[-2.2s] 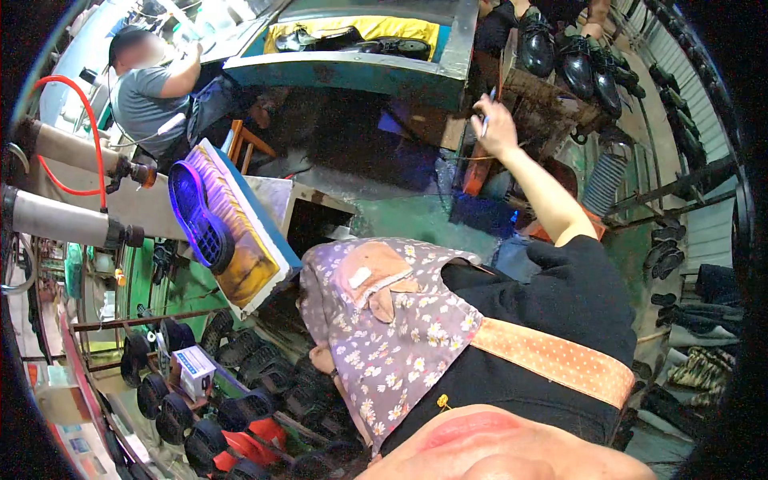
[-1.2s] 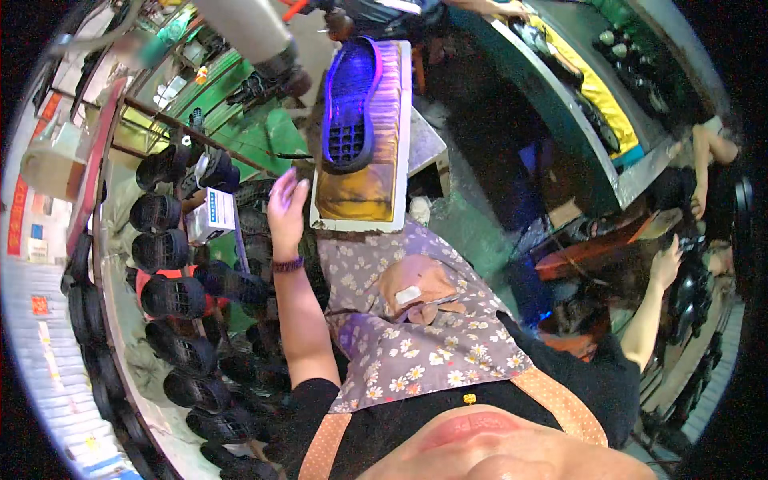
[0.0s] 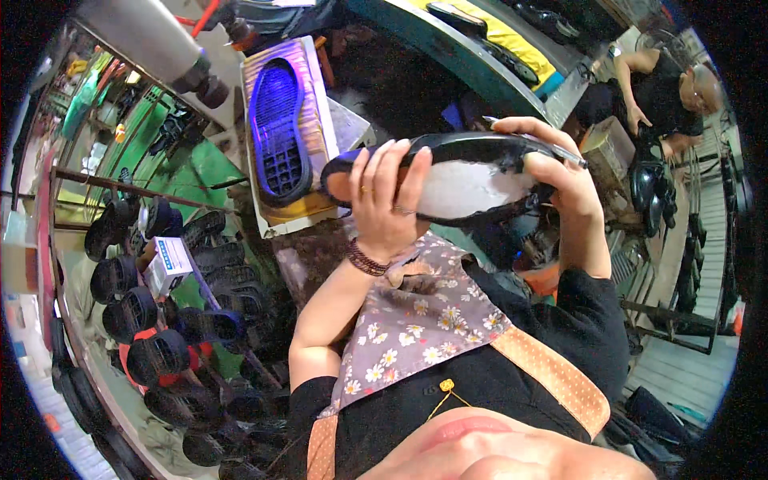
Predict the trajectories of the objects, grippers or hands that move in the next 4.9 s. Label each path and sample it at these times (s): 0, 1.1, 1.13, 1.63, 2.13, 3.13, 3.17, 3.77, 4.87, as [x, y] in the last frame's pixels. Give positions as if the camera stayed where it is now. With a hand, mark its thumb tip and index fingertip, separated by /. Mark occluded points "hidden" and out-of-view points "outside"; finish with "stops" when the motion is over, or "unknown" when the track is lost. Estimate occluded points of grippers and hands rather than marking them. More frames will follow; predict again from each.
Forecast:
black leather lace-up shoe on a last: [454, 180] [421, 194] [424, 193] [420, 203] [397, 199] [332, 241] [332, 242] [348, 282] [396, 280]
black rubber sole: [278, 132] [278, 132] [278, 132] [279, 175] [261, 212] [263, 230] [263, 230] [300, 262] [358, 277]
silver marking pen: [536, 142] hidden hidden hidden hidden [405, 229] [405, 228] [429, 234] hidden
left hand: [424, 189]/[425, 147] [319, 182]/[335, 171] [300, 176]/[319, 166] [266, 144]/[271, 143] [199, 207]/[228, 177] [307, 297]/[263, 256] [309, 297]/[264, 255] [341, 312]/[299, 253] [356, 313]/[342, 279]
right hand: [543, 161]/[499, 127] [462, 240]/[424, 210] [470, 240]/[428, 215] [493, 247]/[431, 241] [451, 257]/[410, 235] [386, 316]/[390, 232] [387, 316]/[391, 233] [393, 286]/[364, 192] [471, 268]/[467, 254]

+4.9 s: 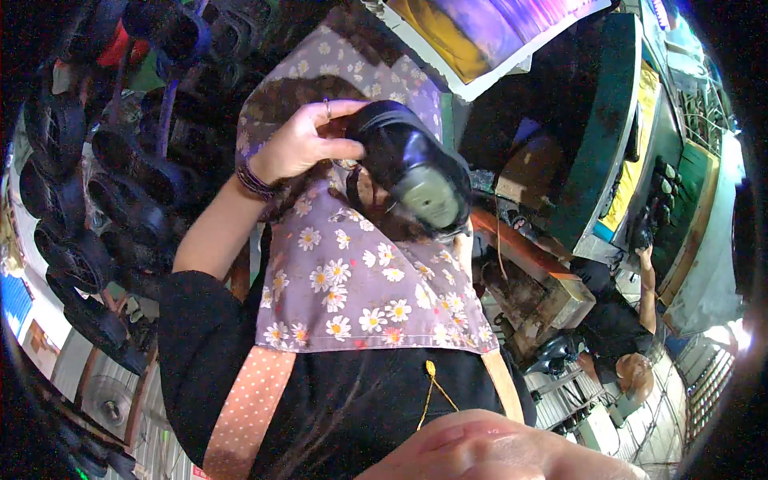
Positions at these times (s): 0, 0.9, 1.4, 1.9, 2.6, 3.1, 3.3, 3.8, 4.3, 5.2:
black leather lace-up shoe on a last: [414, 168] [527, 34] outside outside outside outside [557, 10] outside outside outside
black rubber sole: [374, 118] outside [488, 11] [540, 40] [542, 36] [529, 22] [545, 66] [562, 23] [562, 23] outside
silver marking pen: hidden [624, 54] [520, 70] [562, 95] [577, 68] [560, 104] [584, 140] [591, 67] [594, 121] [570, 56]
yellow padded swivel platform: [492, 30] [492, 30] [492, 30] [492, 30] [437, 26] [495, 22] [524, 27] [554, 44] [496, 38] outside
left hand: [361, 166]/[375, 111] [428, 46]/[408, 25] outside outside outside outside [487, 22]/[513, 64] [532, 44]/outside [454, 55]/[463, 58] [457, 24]/outside
right hand: [452, 218]/[459, 202] [618, 43]/[634, 40] [499, 14]/[580, 24] [554, 56]/[599, 58] [594, 64]/[581, 41] [574, 98]/[560, 74] [598, 127]/[583, 105] [608, 63]/[606, 50] [608, 110]/[590, 93] [568, 18]/[572, 21]

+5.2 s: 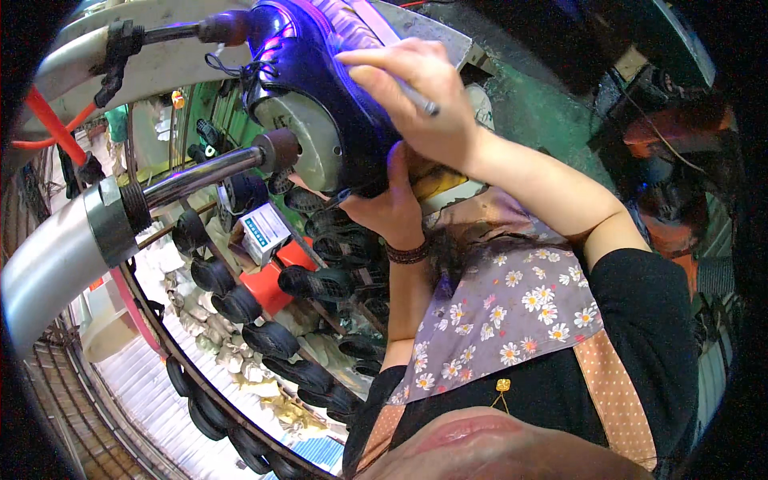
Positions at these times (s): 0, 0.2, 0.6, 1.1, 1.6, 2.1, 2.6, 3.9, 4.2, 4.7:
black leather lace-up shoe on a last: [310, 102] [294, 93] [284, 91] [426, 9] hidden hidden hidden hidden hidden hidden
black rubber sole: [348, 78] [337, 71] [332, 91] [313, 87] [311, 89] [317, 66] [338, 24] stops
silver marking pen: [402, 86] [306, 135] [245, 134] hidden hidden hidden hidden hidden hidden hidden
yellow padded swivel platform: [378, 78] [378, 78] [378, 78] [378, 78] [378, 78] [378, 78] [378, 78] [378, 78] [378, 78] [353, 55]
left hand: [391, 146]/[338, 147] [393, 145]/[330, 151] [389, 143]/[308, 161] [377, 139]/[286, 167] [381, 134]/[283, 166] [367, 113]/[292, 131] [390, 180]/[393, 178] unknown
right hand: [354, 101]/[360, 81] [317, 210]/[294, 141] [292, 188]/[275, 166] outside unknown

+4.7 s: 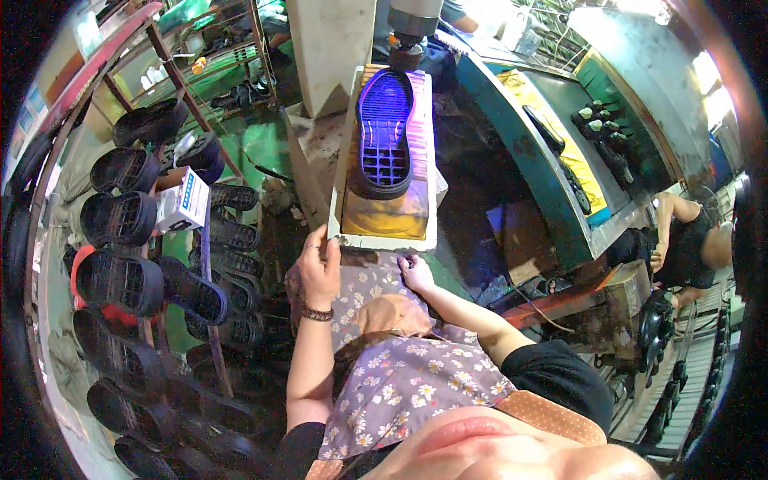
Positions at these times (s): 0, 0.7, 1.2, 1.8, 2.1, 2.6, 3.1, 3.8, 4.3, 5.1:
black rubber sole: [384, 134] [384, 134] [384, 134] [384, 134] [384, 134] [384, 134] [384, 134] [384, 134] [412, 173] [402, 195]
black leather lace-up shoe on a last: hidden hidden hidden hidden hidden [643, 332] [650, 341] [476, 317] [341, 306] [497, 273]
yellow padded swivel platform: [386, 160] [395, 155] [395, 155] [395, 155] [395, 155] [402, 172] [413, 170] [406, 155] stops
left hand: [332, 242]/[327, 226] [377, 275]/[365, 256] [392, 295]/[386, 278] [388, 296]/[382, 281] [386, 292]/[380, 279] [360, 231]/[336, 213] [384, 233]/[354, 218] [463, 314]/[450, 260] [300, 293]/[357, 271] [384, 184]/[386, 172]
right hand: [400, 258]/[405, 259] [405, 254]/[413, 257] [405, 237]/[402, 233] [420, 239]/[425, 245] [424, 241]/[427, 239] [581, 287]/[589, 279] [636, 336]/[644, 321] [563, 273]/[551, 248] [422, 227]/[431, 210] [518, 261]/[480, 251]

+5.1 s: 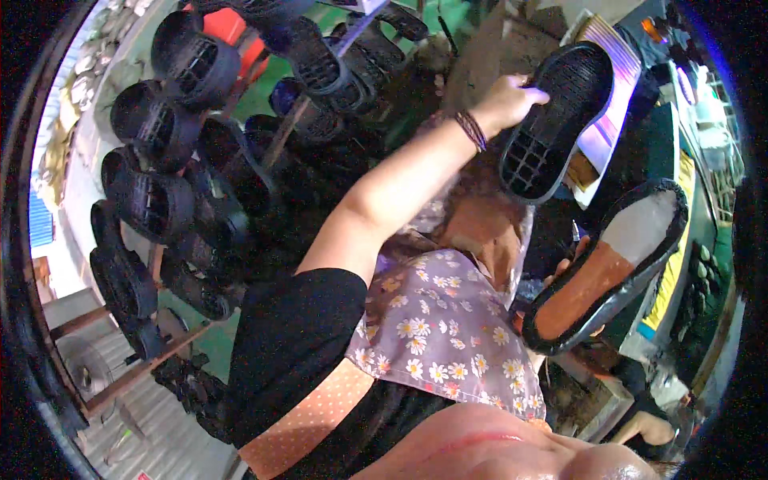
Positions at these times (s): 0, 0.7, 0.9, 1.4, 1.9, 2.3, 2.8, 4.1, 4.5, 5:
black rubber sole: [556, 120] [266, 123] [268, 119] [274, 105] [286, 80] [286, 80] [286, 80] hidden hidden hidden
black leather lace-up shoe on a last: [606, 266] [605, 152] [602, 160] [605, 158] [573, 194] [510, 161] [509, 165] [547, 225] [550, 205] [482, 238]
black rubber sole: [312, 58] [312, 58] [312, 58] [332, 72] [447, 119] [454, 64] [463, 94] [502, 182] [487, 179] [447, 185]
left hand: [544, 97]/[550, 90] [257, 110]/[231, 101] [280, 68]/[260, 53] [310, 42]/[319, 41] [382, 90]/[440, 81] [424, 167]/[435, 98] [449, 209]/[450, 120] [469, 190]/[489, 177] [522, 231]/[508, 154] [436, 234]/[441, 185]
right hand: [608, 276]/[584, 234] [590, 214]/[614, 184] [590, 218]/[614, 188] [586, 223]/[608, 190] [536, 288]/[577, 229] [472, 286]/[525, 203] [460, 279]/[523, 212] [607, 273]/[597, 258] [589, 281]/[578, 264] [517, 316]/[532, 303]

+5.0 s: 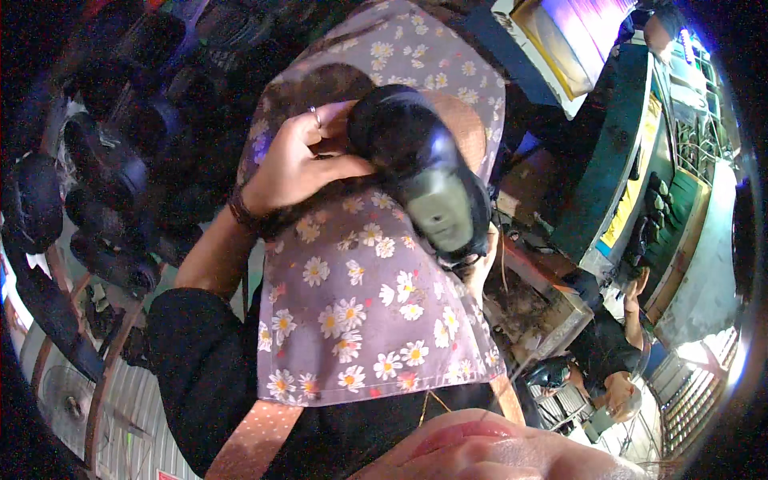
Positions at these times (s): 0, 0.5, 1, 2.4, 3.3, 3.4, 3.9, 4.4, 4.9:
black leather lace-up shoe on a last: [422, 174] [400, 252] [478, 209] [561, 38] [585, 51] [586, 49] [575, 52] [588, 62] [590, 58]
black rubber sole: [378, 102] [408, 202] [468, 165] [511, 72] [534, 98] [535, 97] [506, 90] [530, 53] [530, 52]
silver marking pen: hidden hidden [591, 198] [572, 110] [562, 127] [561, 127] [646, 118] hidden hidden
left hand: [365, 178]/[367, 113] [332, 287]/[331, 158] [380, 264]/[358, 135] [486, 45]/outside [465, 55]/[460, 14] [472, 65]/[466, 16] [503, 124]/[503, 31] [525, 144]/[516, 51] [536, 140]/[524, 43]
right hand: [466, 238]/[481, 221] [474, 258]/[514, 236] [553, 195]/[586, 174] [489, 79]/[593, 74] [488, 97]/[590, 104] [485, 98]/[588, 103] [626, 88]/[658, 88] [639, 8]/[638, 12] outside

